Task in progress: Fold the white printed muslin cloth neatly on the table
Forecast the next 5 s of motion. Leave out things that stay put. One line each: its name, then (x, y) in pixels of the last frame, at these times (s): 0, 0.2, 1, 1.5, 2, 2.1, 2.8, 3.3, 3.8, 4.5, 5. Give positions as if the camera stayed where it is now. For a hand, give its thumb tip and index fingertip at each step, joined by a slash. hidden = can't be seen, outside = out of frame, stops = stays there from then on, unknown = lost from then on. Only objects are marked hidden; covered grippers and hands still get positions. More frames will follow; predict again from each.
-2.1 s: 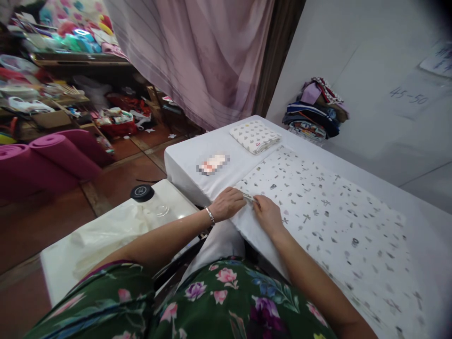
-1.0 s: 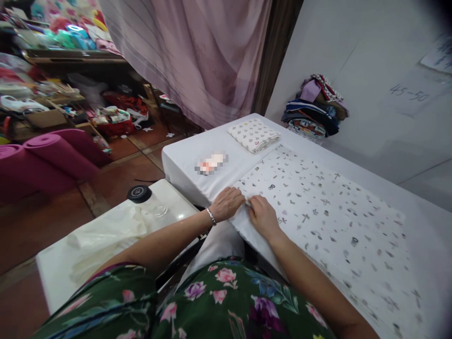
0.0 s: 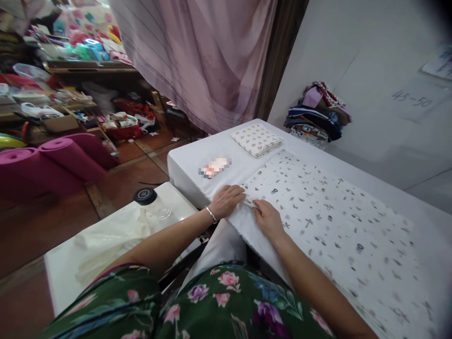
left hand: (238, 198)/(246, 196) (237, 199)/(244, 198) (251, 208)/(249, 207) (251, 208)/(250, 205) (251, 208)/(251, 204) (251, 208)/(251, 204) (252, 209)/(251, 206) (250, 208)/(250, 207) (261, 225)/(269, 217) (271, 225)/(267, 223) (272, 225)/(266, 222)
right hand: (255, 208)/(251, 202) (255, 209)/(250, 202) (272, 226)/(269, 215) (275, 229)/(272, 226) (279, 228)/(272, 226) (276, 229)/(272, 225) (275, 233)/(270, 233) (274, 233)/(270, 232) (273, 233)/(269, 232) (297, 248)/(292, 244) (296, 247)/(291, 244)

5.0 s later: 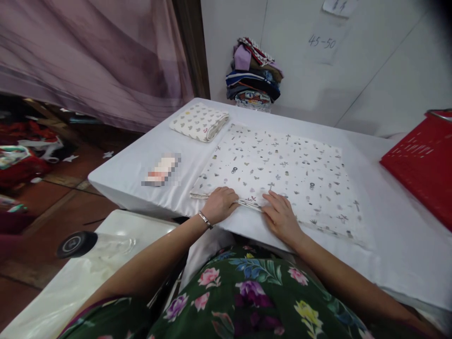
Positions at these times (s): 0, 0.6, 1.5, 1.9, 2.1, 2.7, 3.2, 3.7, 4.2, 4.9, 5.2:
left hand: (240, 204)/(236, 204) (240, 204)/(236, 203) (240, 206)/(236, 204) (243, 210)/(247, 201) (251, 211)/(251, 202) (252, 206)/(252, 207) (252, 207)/(252, 207) (253, 218)/(253, 210) (256, 214)/(254, 208) stops
right hand: (266, 213)/(262, 212) (268, 209)/(263, 212) (271, 217)/(266, 219) (270, 217)/(264, 219) (269, 217)/(263, 218) (268, 217)/(262, 218) (267, 219)/(263, 219) (268, 218)/(261, 219) (267, 217)/(264, 217) (284, 210)/(278, 210) (286, 206)/(281, 203)

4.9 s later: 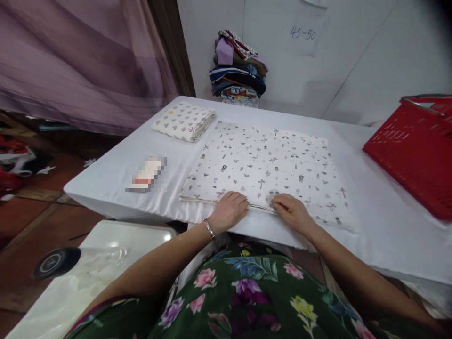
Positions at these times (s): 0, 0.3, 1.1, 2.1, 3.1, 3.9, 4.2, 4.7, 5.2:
right hand: (276, 204)/(270, 204) (277, 200)/(272, 198) (267, 197)/(262, 187) (308, 213)/(302, 211) (309, 213)/(303, 213) (309, 218)/(303, 218) (310, 216)/(303, 215) (308, 214)/(301, 209) (308, 212)/(301, 208)

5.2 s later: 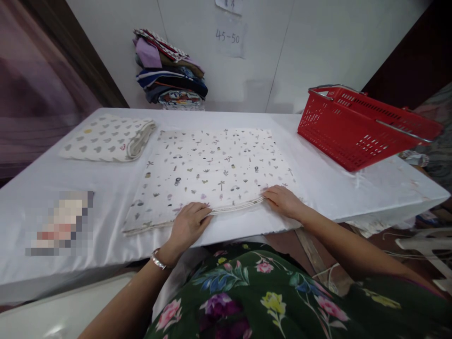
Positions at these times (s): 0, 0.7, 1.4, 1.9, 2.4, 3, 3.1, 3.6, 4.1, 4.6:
left hand: (210, 215)/(211, 213) (210, 215)/(211, 213) (210, 215)/(211, 213) (210, 216)/(210, 213) (212, 216)/(212, 213) (222, 215)/(226, 206) (233, 213)/(237, 207) (261, 205)/(261, 205) stops
right hand: (268, 199)/(262, 198) (269, 203)/(264, 201) (267, 201)/(264, 203) (266, 201)/(265, 203) (274, 205)/(269, 206) (274, 207)/(269, 208) (274, 207)/(269, 207) (275, 209)/(269, 208) (305, 205)/(299, 197) (309, 195)/(301, 191)

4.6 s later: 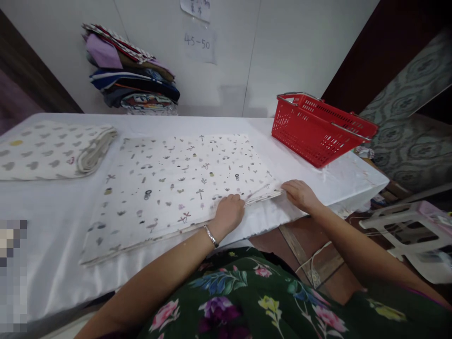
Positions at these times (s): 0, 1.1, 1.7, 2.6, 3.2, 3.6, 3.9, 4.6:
right hand: (285, 194)/(278, 191) (258, 187)/(255, 189) (274, 182)/(271, 183) (282, 195)/(287, 199) (280, 199)/(284, 200) (286, 194)/(284, 191) (286, 195)/(283, 190) (278, 203)/(273, 200)

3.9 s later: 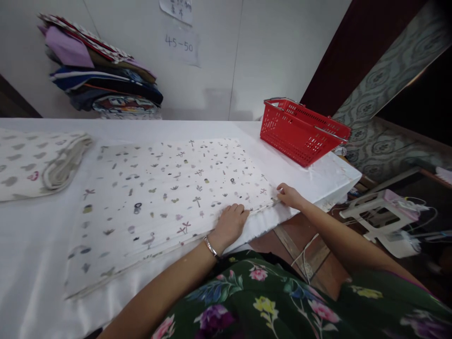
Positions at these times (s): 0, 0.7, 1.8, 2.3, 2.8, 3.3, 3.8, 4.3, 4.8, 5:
right hand: (280, 196)/(277, 191) (274, 204)/(269, 202) (275, 201)/(270, 200) (277, 204)/(271, 202) (275, 207)/(271, 202) (275, 201)/(269, 200) stops

